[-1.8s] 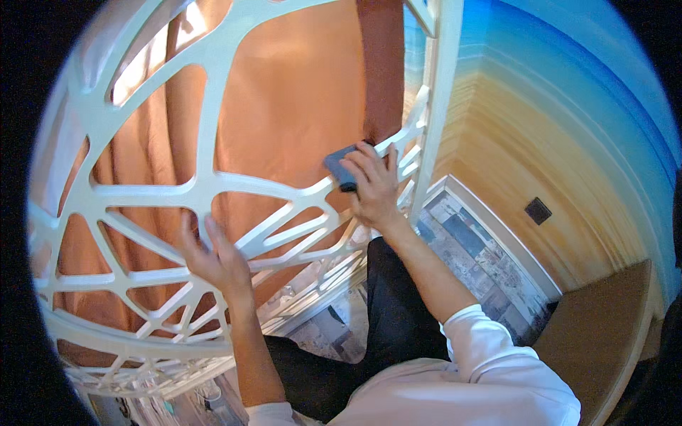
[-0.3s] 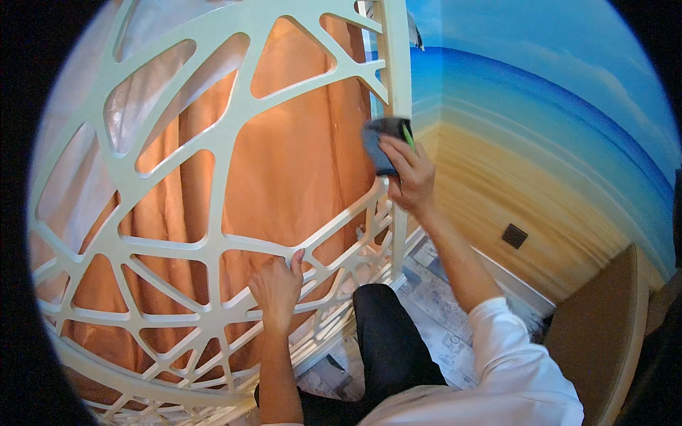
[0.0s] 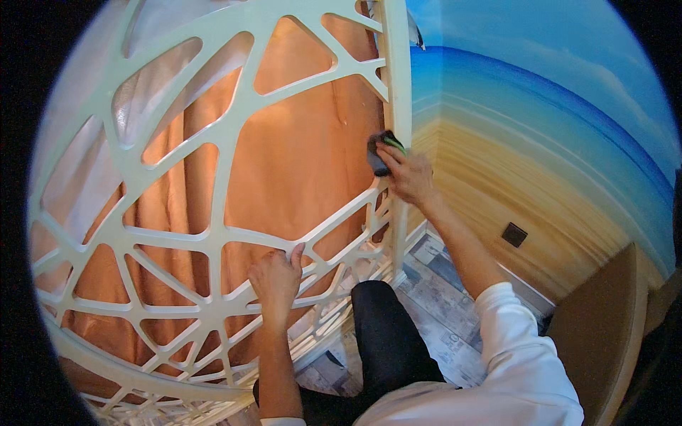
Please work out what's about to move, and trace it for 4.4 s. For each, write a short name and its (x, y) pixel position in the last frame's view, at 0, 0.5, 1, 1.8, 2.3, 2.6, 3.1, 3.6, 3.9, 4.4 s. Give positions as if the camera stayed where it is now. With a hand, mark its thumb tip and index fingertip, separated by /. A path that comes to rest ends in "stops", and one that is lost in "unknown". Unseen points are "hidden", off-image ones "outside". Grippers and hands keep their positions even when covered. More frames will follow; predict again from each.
dark grey cleaning cloth with green trim: (383, 151) (374, 99) (241, 131) (330, 219) (361, 202) (310, 246) (352, 201) (347, 214) (299, 248) (290, 257)
left hand: (300, 246)/(283, 263) (300, 245)/(283, 261) (299, 246)/(286, 255) (288, 270)/(280, 258) (285, 268)/(278, 263) (285, 268)/(276, 261) (282, 270)/(276, 261) (258, 290)/(256, 272) (201, 304)/(197, 295) (211, 260)/(221, 261)
right hand: (395, 164)/(382, 146) (398, 96)/(386, 83) (232, 140)/(226, 149) (346, 240)/(328, 214) (360, 231)/(361, 199) (319, 258)/(318, 245) (349, 207)/(352, 199) (345, 221)/(350, 213) (294, 267)/(296, 256) (289, 265)/(295, 255)

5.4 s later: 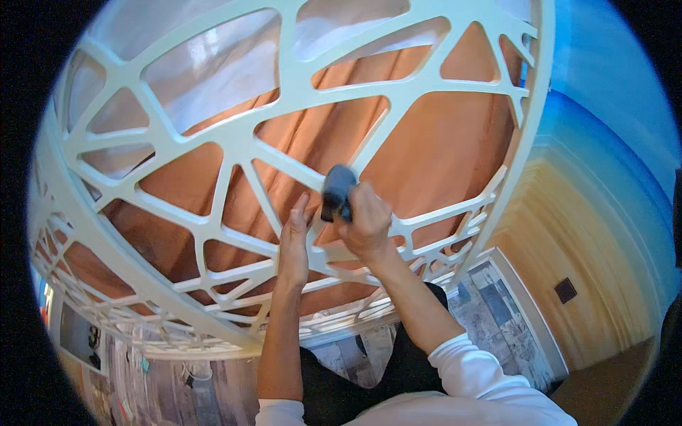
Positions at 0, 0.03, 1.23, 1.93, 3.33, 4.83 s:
dark grey cleaning cloth with green trim: (338, 192) (351, 180) (322, 134) (353, 188) (376, 188) (480, 164)
left hand: (291, 208)/(304, 194) (296, 205)/(307, 194) (301, 206)/(319, 190) (343, 248)/(337, 230) (314, 295)/(313, 301) (398, 156)/(394, 115)
right hand: (333, 206)/(344, 189) (342, 190)/(356, 175) (326, 148)/(323, 126) (362, 213)/(347, 182) (379, 198)/(373, 185) (479, 160)/(470, 150)

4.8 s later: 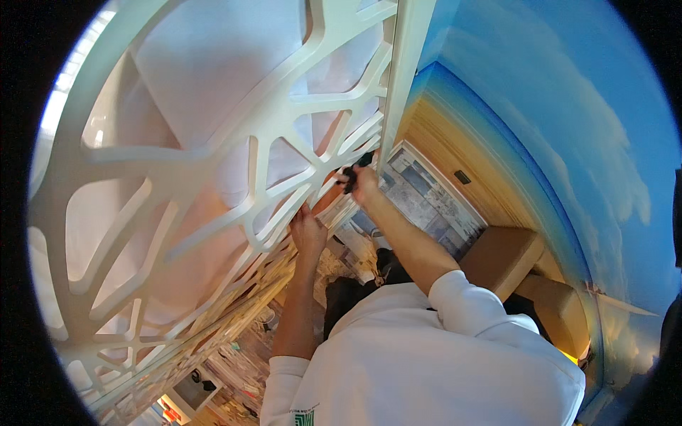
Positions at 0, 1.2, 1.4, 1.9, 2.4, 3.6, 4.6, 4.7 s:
dark grey cleaning cloth with green trim: (357, 171) (351, 172) (333, 189) (347, 176) (383, 147) (369, 154) (387, 163) (391, 167)
left hand: (312, 216)/(299, 193) (316, 222)/(302, 195) (311, 223)/(304, 195) (308, 223)/(301, 195) (321, 209)/(303, 195) (316, 200)/(307, 197) (316, 211)/(304, 200) (312, 209)/(301, 198)
right hand: (356, 166)/(348, 164) (352, 188)/(342, 168) (323, 205)/(318, 191) (361, 165)/(362, 163) (374, 152)/(372, 143) (373, 150)/(367, 150) (392, 166)/(389, 161) (393, 170)/(394, 167)

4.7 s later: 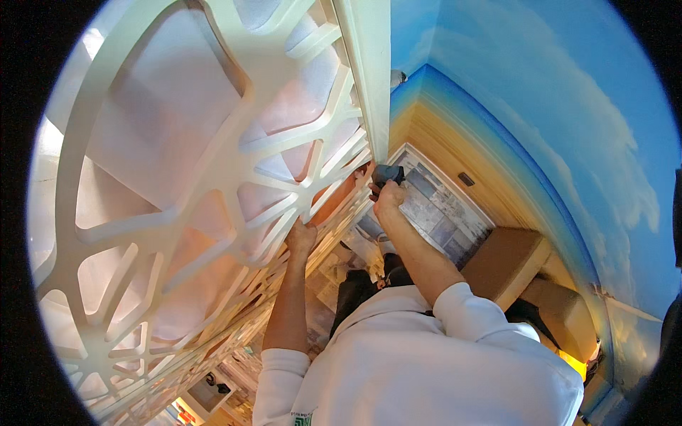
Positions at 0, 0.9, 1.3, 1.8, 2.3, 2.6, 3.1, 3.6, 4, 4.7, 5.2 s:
dark grey cleaning cloth with green trim: (387, 177) (369, 169) (348, 179) (376, 146) (360, 161) (375, 141) (382, 137) (366, 145) (305, 214) (340, 184) (277, 240)
left hand: (311, 223)/(299, 211) (312, 222)/(301, 209) (311, 220)/(300, 209) (313, 220)/(301, 207) (318, 219)/(304, 200) (317, 223)/(302, 201) (314, 225)/(300, 206) (329, 225)/(308, 215) (317, 225)/(315, 224) (328, 223)/(325, 218) (266, 267)/(271, 263)
right hand: (389, 180)/(391, 176) (375, 167)/(369, 167) (349, 175)/(347, 164) (366, 148)/(367, 143) (365, 160)/(353, 149) (384, 144)/(383, 142) (369, 146)/(377, 139) (352, 156)/(358, 150) (303, 225)/(302, 216) (329, 191)/(332, 185) (273, 253)/(277, 247)

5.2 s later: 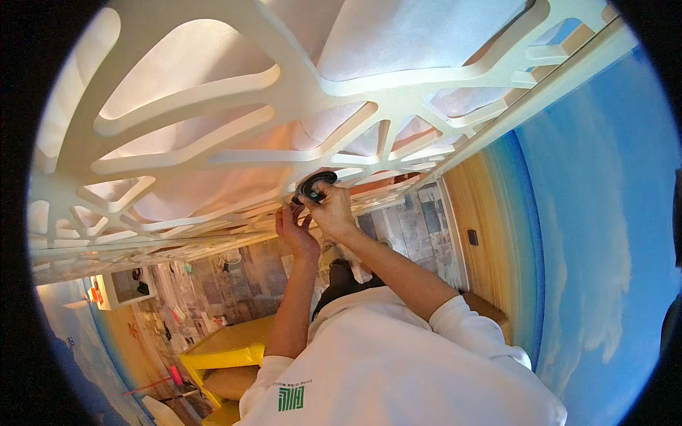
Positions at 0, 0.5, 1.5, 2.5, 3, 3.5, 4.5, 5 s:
dark grey cleaning cloth with green trim: (314, 186) (371, 182) (402, 180) (304, 213) (329, 190) (302, 193) (306, 198) (280, 209)
left hand: (283, 204)/(289, 204) (341, 208)/(342, 207) (350, 214)/(345, 209) (297, 211)/(295, 211) (332, 185)/(329, 185) (308, 193)/(305, 191) (299, 201)/(295, 205) (276, 217)/(269, 219)
right hand: (302, 195)/(309, 192) (359, 187)/(367, 185) (402, 173)/(405, 168) (334, 218)/(336, 211) (349, 184)/(346, 182) (347, 176)/(342, 174) (362, 172)/(358, 168) (314, 201)/(302, 198)

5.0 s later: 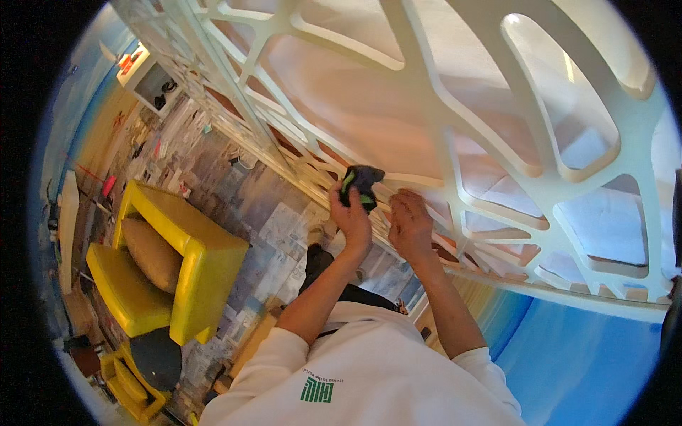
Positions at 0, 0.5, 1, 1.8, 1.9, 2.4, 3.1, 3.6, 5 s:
dark grey cleaning cloth with green trim: (361, 185) (326, 133) (367, 162) (322, 156) (324, 161) (323, 151) (343, 172) (316, 158) (345, 175)
left hand: (353, 187)/(344, 182) (328, 133)/(325, 140) (367, 161)/(361, 168) (314, 149)/(308, 145) (314, 155)/(307, 152) (313, 142)/(314, 146) (338, 168)/(335, 168) (308, 158)/(307, 160) (339, 174)/(336, 176)
right hand: (396, 210)/(392, 199) (402, 203)/(398, 201) (392, 197)/(387, 193) (356, 161)/(355, 148) (355, 160)/(355, 146) (358, 166)/(362, 152) (355, 162)/(360, 152) (354, 161)/(357, 148) (353, 161)/(357, 146)

